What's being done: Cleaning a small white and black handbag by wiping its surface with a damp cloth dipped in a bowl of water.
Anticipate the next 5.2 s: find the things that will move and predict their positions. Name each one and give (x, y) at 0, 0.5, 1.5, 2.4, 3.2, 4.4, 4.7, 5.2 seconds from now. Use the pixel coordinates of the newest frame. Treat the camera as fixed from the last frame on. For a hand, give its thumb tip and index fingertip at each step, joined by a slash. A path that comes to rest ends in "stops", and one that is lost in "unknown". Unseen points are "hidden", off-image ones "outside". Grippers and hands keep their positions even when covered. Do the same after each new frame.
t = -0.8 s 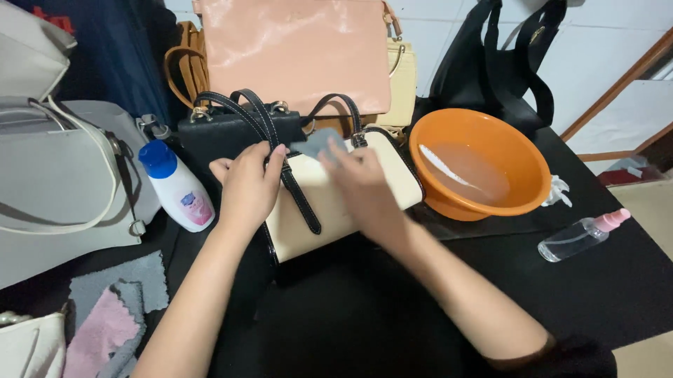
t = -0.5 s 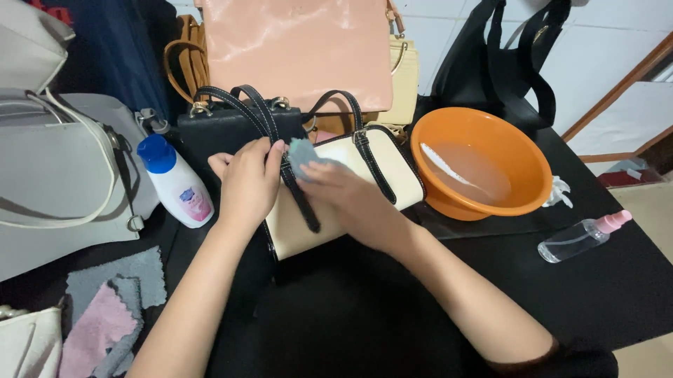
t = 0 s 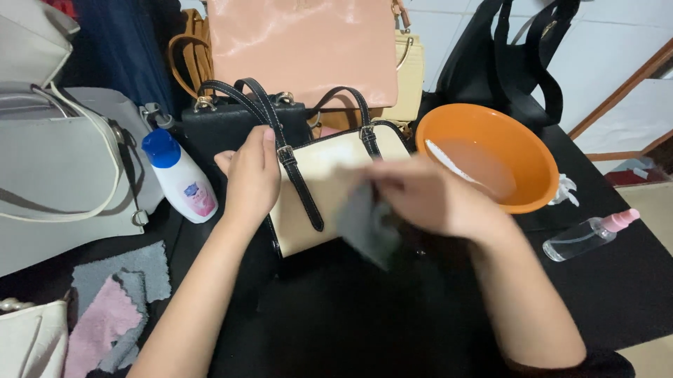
gray-green cleaning cloth: (368, 223) (285, 130) (316, 106) (295, 106) (394, 260) (327, 190) (345, 169) (335, 149)
left hand: (270, 133)/(281, 143) (287, 129)/(283, 146) (270, 128)/(286, 137) (283, 128)/(291, 148) (291, 140)/(281, 153) stops
right hand: (384, 187)/(350, 177) (295, 164)/(280, 132) (340, 133)/(321, 99) (314, 148)/(290, 122) (373, 204)/(332, 223) (338, 211)/(335, 228) (382, 133)/(365, 147) (313, 192)/(325, 195)

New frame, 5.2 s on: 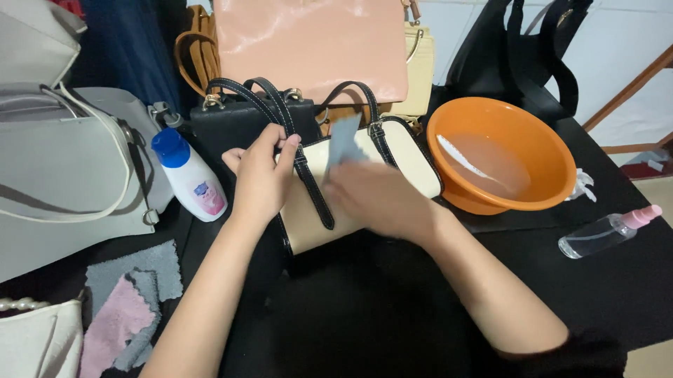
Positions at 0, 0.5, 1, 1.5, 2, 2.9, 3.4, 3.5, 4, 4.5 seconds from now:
gray-green cleaning cloth: (345, 145) (317, 177) (388, 178) (413, 150) (520, 135) (498, 157) (512, 126) (515, 120) (531, 92) (525, 100)
left hand: (295, 139)/(290, 150) (303, 122)/(308, 123) (379, 177)/(368, 159) (359, 159)/(378, 167) (344, 148)/(374, 160) (352, 153)/(374, 161) (349, 150)/(374, 159) (349, 151)/(373, 159) (347, 145)/(371, 154) (343, 141)/(366, 151)
right hand: (322, 189)/(335, 192) (361, 138)/(347, 157) (368, 135)/(365, 148) (446, 86)/(443, 74) (538, 123)/(526, 107) (511, 151)/(493, 159) (538, 105)/(520, 117) (546, 92)/(527, 105) (552, 74)/(541, 71) (538, 98)/(549, 54)

